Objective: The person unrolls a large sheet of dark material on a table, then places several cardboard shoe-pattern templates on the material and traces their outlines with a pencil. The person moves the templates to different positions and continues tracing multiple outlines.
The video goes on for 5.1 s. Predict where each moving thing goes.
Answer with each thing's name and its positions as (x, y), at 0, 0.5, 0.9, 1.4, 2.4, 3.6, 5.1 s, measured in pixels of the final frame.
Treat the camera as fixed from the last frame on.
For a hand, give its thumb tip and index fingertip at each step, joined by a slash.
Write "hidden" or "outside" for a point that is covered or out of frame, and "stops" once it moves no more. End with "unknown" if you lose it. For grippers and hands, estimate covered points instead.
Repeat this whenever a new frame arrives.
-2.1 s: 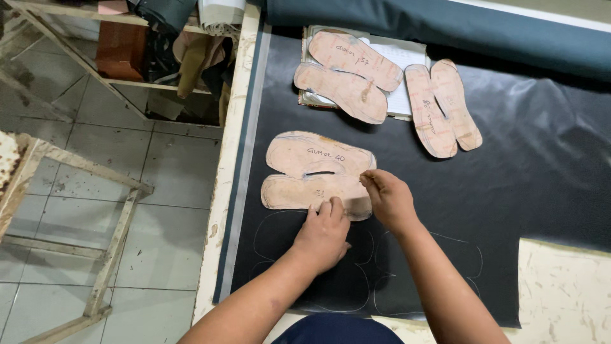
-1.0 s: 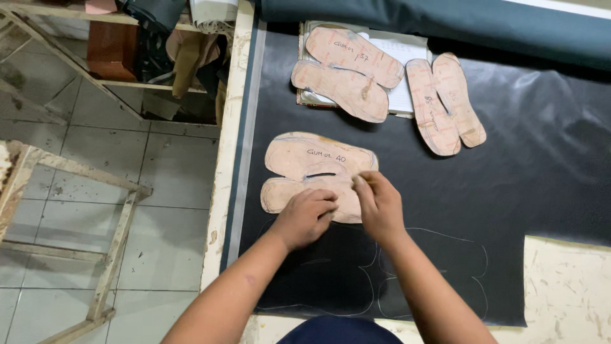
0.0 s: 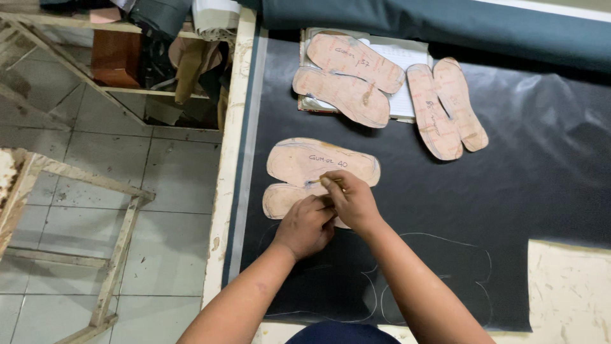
cardboard shoe template marked 40: (321, 183) (321, 182) (379, 194) (419, 188) stops
thin tracing pencil: (319, 182) (382, 209) (427, 216) (482, 224) (479, 226) (475, 226) (392, 192)
left hand: (332, 223)/(336, 213) (332, 225)/(337, 215) (330, 220)/(326, 191) (372, 221)/(366, 197) (370, 223)/(367, 206) (368, 223)/(374, 210) (429, 254)/(422, 234)
right hand: (328, 180)/(328, 179) (370, 209)/(375, 205) (426, 225)/(429, 221) (465, 224)/(471, 218) (465, 230)/(468, 216) (463, 231)/(466, 217) (392, 195)/(393, 191)

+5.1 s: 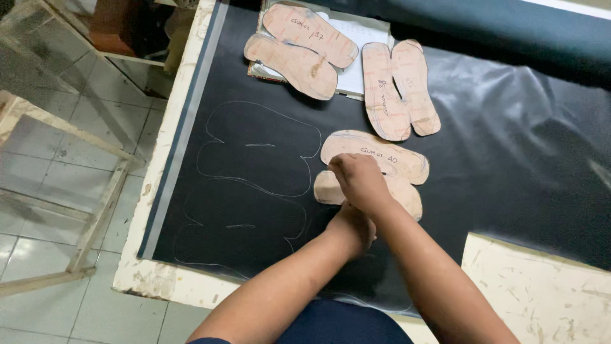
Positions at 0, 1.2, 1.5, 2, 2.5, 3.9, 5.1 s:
cardboard shoe template marked 40: (373, 173) (370, 175) (370, 176) (371, 175) (369, 175) (366, 176) (460, 188)
thin tracing pencil: (331, 165) (427, 155) (431, 178) (427, 215) (362, 205) (392, 173) (523, 223)
left hand: (373, 237)/(372, 219) (368, 241)/(362, 204) (367, 242)/(363, 201) (371, 223)/(363, 208) (360, 181)/(362, 190) (353, 210)/(358, 197) (382, 212)/(376, 187)
right hand: (330, 168)/(333, 165) (429, 151)/(432, 151) (434, 174)/(434, 174) (427, 214)/(430, 212) (364, 210)/(364, 205) (395, 175)/(393, 180) (506, 222)/(517, 213)

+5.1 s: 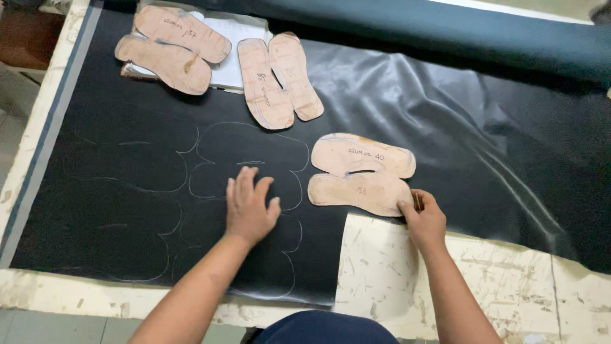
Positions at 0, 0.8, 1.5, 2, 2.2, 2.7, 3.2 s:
thin tracing pencil: (417, 201) (415, 204) (418, 206) (419, 206) (418, 206) (418, 207) (386, 221)
left hand: (277, 201)/(269, 178) (306, 204)/(302, 184) (306, 203)/(303, 186) (306, 205)/(303, 188) (306, 205)/(303, 188) (306, 205)/(303, 187) (331, 202)/(329, 185)
right hand: (401, 201)/(413, 193) (400, 209)/(405, 197) (402, 209)/(406, 200) (403, 209)/(407, 200) (403, 209)/(407, 200) (402, 209)/(406, 201) (408, 217)/(388, 214)

